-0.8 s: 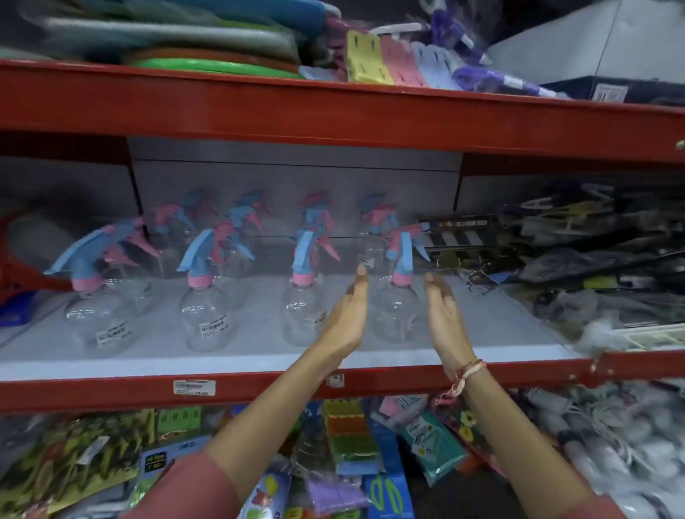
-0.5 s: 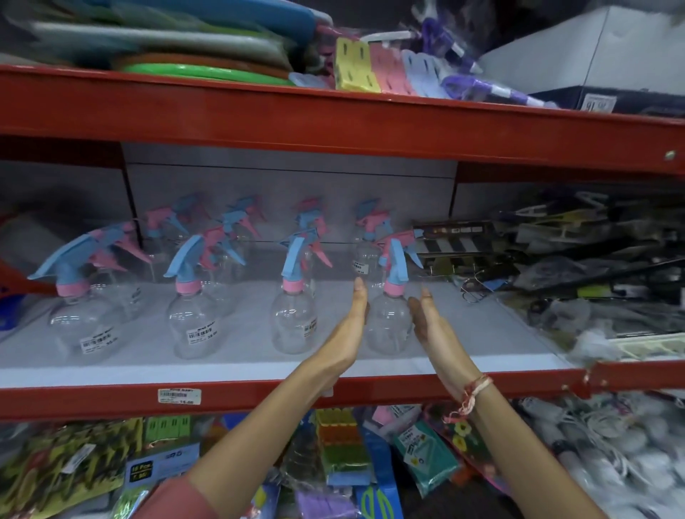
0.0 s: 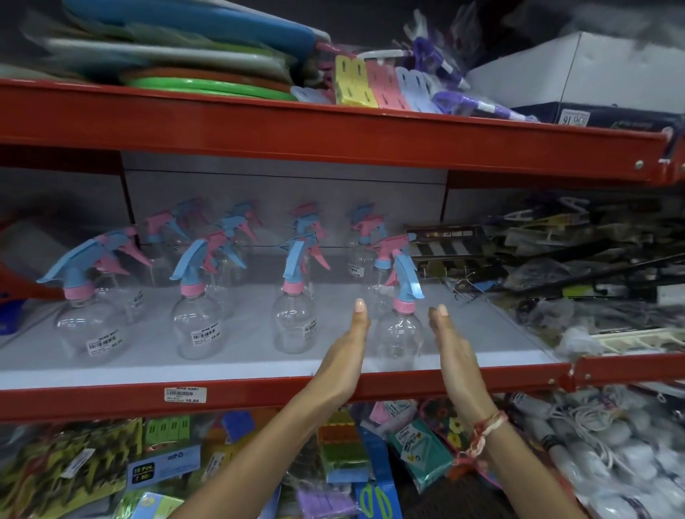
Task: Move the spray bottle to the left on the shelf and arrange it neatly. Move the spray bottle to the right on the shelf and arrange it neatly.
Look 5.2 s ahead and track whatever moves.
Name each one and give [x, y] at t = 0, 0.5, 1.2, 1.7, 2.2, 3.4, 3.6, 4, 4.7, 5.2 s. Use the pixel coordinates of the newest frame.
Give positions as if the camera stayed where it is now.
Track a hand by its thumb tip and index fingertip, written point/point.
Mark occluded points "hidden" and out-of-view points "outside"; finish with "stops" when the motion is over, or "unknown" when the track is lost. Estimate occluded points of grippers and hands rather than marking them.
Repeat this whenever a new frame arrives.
clear spray bottle with blue and pink trigger: [294, 306] [294, 306] [290, 326] stops
clear spray bottle with blue and pink trigger: [196, 308] [196, 308] [196, 308] [196, 308] [194, 315] [179, 329] stops
clear spray bottle with blue and pink trigger: [87, 311] [87, 311] [87, 311] [87, 311] [87, 311] [87, 311] [87, 311] [74, 333] [58, 332] [51, 332]
left hand: [364, 302]/[372, 314] [256, 285]/[262, 284] [230, 317]/[266, 314] [111, 306]/[148, 292] [99, 292]/[155, 298] outside/[33, 312] outside/[24, 317] outside/[4, 322] outside/[28, 325] [18, 347]/[60, 332]
right hand: [440, 310]/[425, 306] [324, 293]/[326, 286] [316, 321]/[312, 320] [226, 305]/[219, 297] [201, 296]/[214, 305] [97, 293]/[114, 297] [96, 297]/[118, 313] [92, 298]/[124, 307] [58, 308]/[91, 316] [186, 313]/[156, 312]

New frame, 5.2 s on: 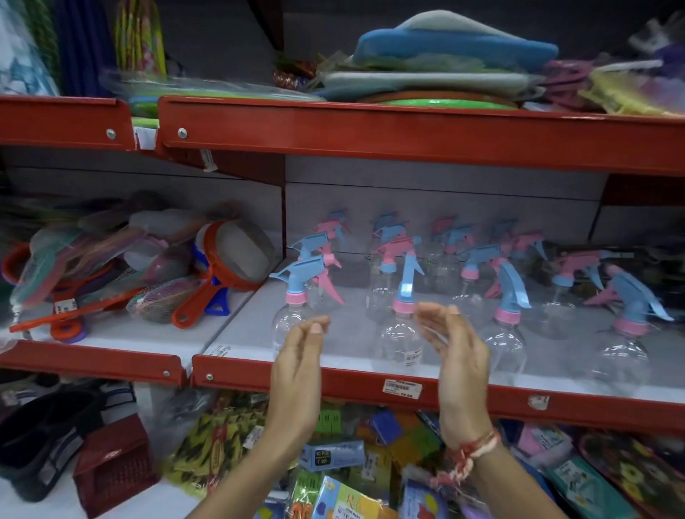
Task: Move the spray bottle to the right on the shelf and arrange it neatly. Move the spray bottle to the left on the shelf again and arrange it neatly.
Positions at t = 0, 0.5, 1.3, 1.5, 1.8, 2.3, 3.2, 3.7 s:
clear spray bottle with blue and pink trigger: [505, 336] [505, 336] [505, 336] [505, 336] [505, 336] [504, 336] [528, 337] [529, 337]
left hand: [317, 325]/[336, 317] [378, 316]/[384, 323] [373, 302]/[380, 304] [418, 318]/[433, 316] [489, 333]/[486, 335] [492, 310]/[471, 325] [524, 331]/[535, 329] [681, 327]/[596, 346]
right hand: [450, 310]/[418, 307] [431, 296]/[402, 308] [475, 316]/[436, 317] [563, 312]/[519, 319] [541, 299]/[504, 310] [546, 297]/[500, 319] outside/[635, 336] [683, 310]/[611, 325]

